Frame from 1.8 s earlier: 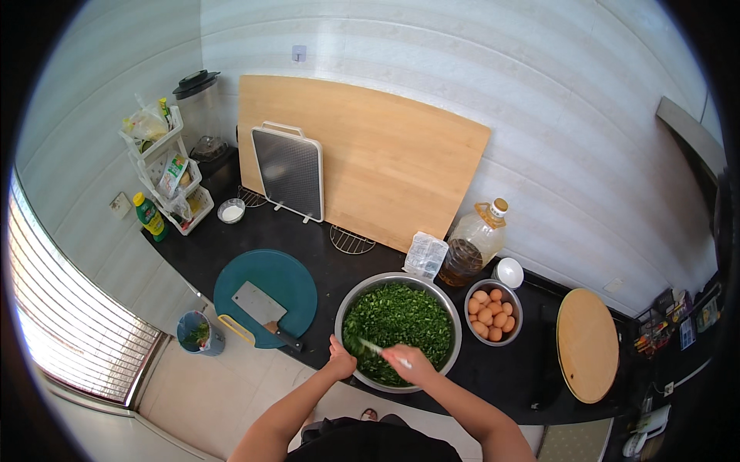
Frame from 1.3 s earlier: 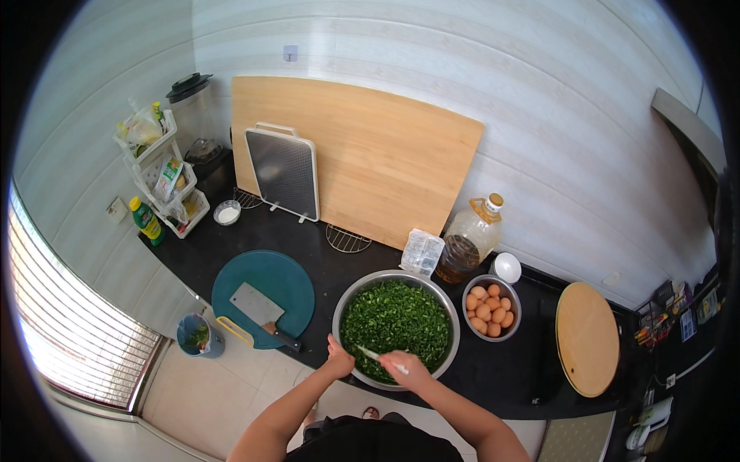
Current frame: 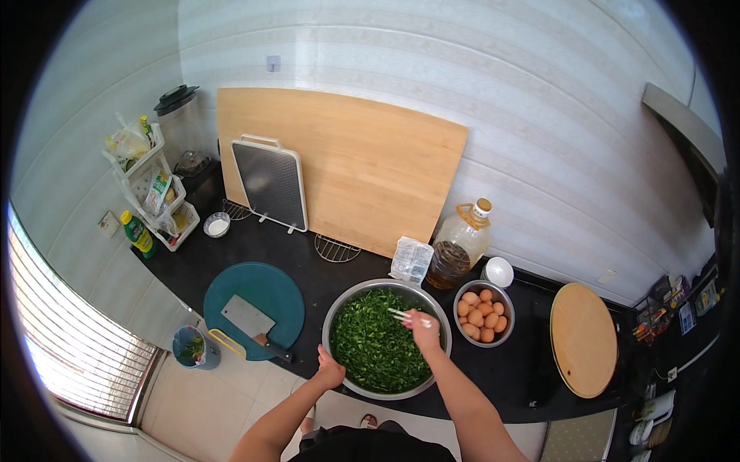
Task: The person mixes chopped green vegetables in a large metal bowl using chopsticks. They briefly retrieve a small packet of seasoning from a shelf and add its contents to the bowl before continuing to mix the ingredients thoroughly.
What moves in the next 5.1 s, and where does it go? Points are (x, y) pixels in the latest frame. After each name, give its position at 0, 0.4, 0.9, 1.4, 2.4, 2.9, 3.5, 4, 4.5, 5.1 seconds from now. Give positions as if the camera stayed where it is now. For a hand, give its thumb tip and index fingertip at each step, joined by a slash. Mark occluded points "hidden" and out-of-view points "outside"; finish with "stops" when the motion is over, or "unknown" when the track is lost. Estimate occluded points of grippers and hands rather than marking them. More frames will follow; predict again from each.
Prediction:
pair of white chopsticks: (408, 318) (418, 308) (433, 313) (454, 339) (398, 335) (400, 325) (387, 336) (393, 346) (402, 386) (388, 337)
right hand: (411, 314)/(407, 316) (427, 307)/(421, 308) (441, 313)/(435, 316) (459, 334)/(454, 338) (403, 335)/(398, 333) (404, 326)/(401, 326) (397, 330)/(394, 331) (399, 344)/(396, 345) (401, 390)/(398, 388) (388, 339)/(386, 337)

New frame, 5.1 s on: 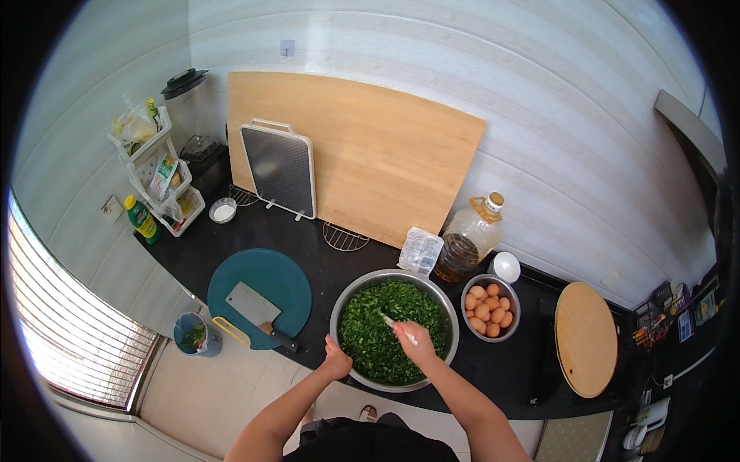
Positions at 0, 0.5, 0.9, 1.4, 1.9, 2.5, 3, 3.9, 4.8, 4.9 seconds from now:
pair of white chopsticks: (398, 328) (427, 322) (447, 343) (418, 340) (453, 328) (455, 333) (458, 341) (431, 349) (419, 344) (423, 338)
right hand: (397, 330)/(395, 329) (422, 324)/(420, 322) (450, 343)/(446, 342) (426, 339)/(422, 337) (457, 329)/(454, 330) (457, 333)/(453, 332) (462, 334)/(456, 337) (426, 351)/(423, 347) (422, 348)/(419, 343) (427, 341)/(425, 337)

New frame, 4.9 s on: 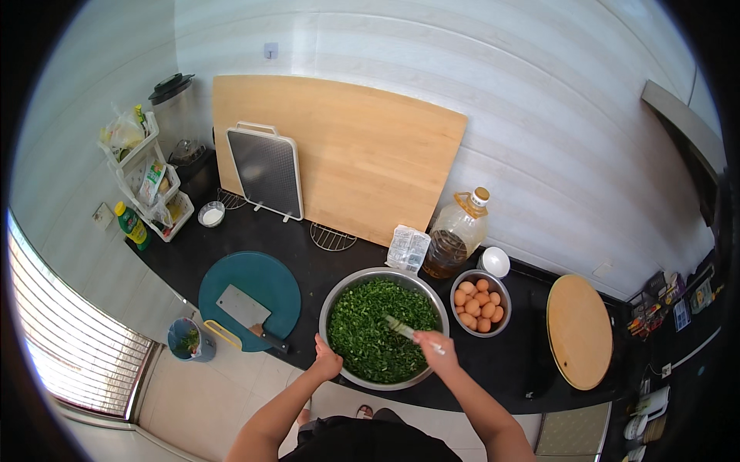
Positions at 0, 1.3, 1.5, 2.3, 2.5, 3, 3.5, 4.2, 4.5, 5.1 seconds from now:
pair of white chopsticks: (414, 335) (394, 346) (422, 332) (409, 298) (380, 325) (378, 322) (386, 312) (378, 314) (412, 311) (386, 325)
left hand: (338, 357)/(314, 332) (332, 343)/(326, 331) (335, 342)/(330, 328) (339, 348)/(319, 322) (334, 351)/(319, 326) (336, 348)/(315, 321) stops
right hand: (418, 338)/(415, 334) (388, 344)/(388, 340) (420, 327)/(417, 328) (418, 293)/(412, 296) (387, 322)/(385, 324) (384, 322)/(381, 320) (395, 312)/(393, 312) (391, 304)/(382, 310) (410, 305)/(406, 306) (394, 322)/(388, 324)

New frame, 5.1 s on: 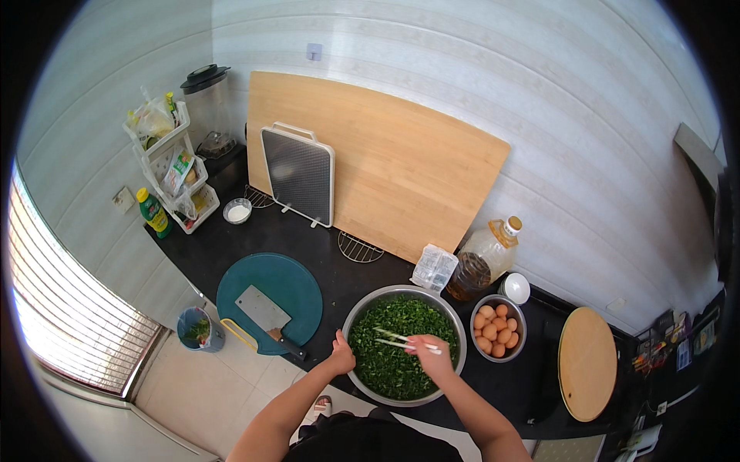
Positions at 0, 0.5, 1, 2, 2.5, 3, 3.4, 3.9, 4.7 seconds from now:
pair of white chopsticks: (406, 343) (417, 347) (423, 346) (411, 351) (421, 337) (434, 357) (418, 351) (404, 380) (404, 379)
right hand: (414, 341)/(408, 342) (413, 344)/(411, 343) (415, 347)/(414, 344) (415, 350)/(411, 350) (414, 337)/(413, 338) (432, 362)/(428, 359) (413, 354)/(410, 350) (408, 383)/(403, 380) (407, 383)/(403, 379)

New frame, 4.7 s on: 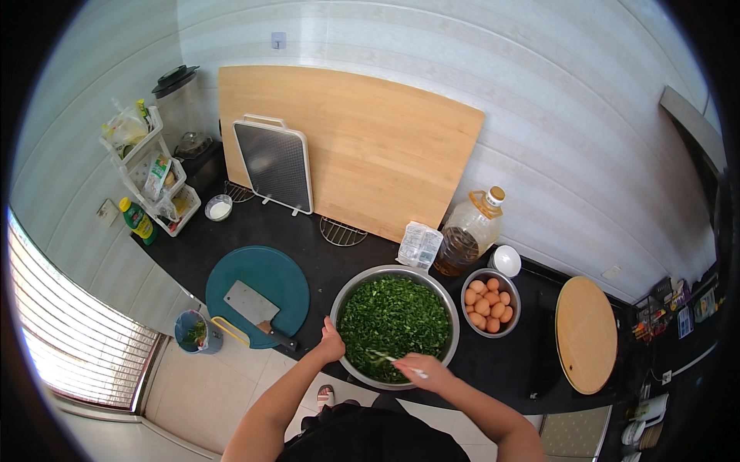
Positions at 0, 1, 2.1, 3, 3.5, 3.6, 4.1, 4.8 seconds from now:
pair of white chopsticks: (398, 363) (414, 370) (403, 350) (453, 329) (422, 329) (422, 344) (420, 308) (416, 333)
right hand: (401, 366)/(396, 362) (415, 368)/(410, 367) (409, 352)/(404, 350) (458, 330)/(457, 328) (420, 323)/(416, 325) (420, 337)/(417, 338) (423, 309)/(419, 308) (429, 333)/(423, 331)

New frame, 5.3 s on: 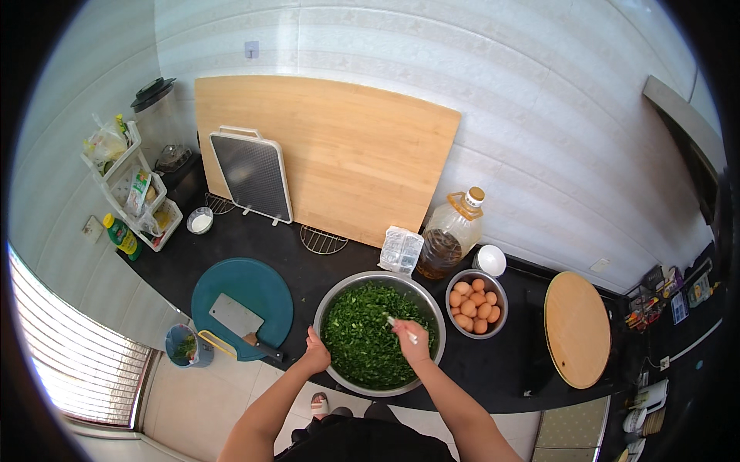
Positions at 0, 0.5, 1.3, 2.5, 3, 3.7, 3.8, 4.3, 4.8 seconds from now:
pair of white chopsticks: (401, 328) (406, 320) (397, 341) (408, 305) (379, 332) (404, 322) (389, 333) (396, 345) (414, 327)
right hand: (402, 326)/(400, 324) (410, 319)/(406, 318) (397, 341)/(395, 338) (415, 304)/(408, 306) (380, 332)/(377, 330) (400, 326)/(398, 323) (390, 336)/(387, 332) (403, 349)/(397, 345) (411, 325)/(408, 325)

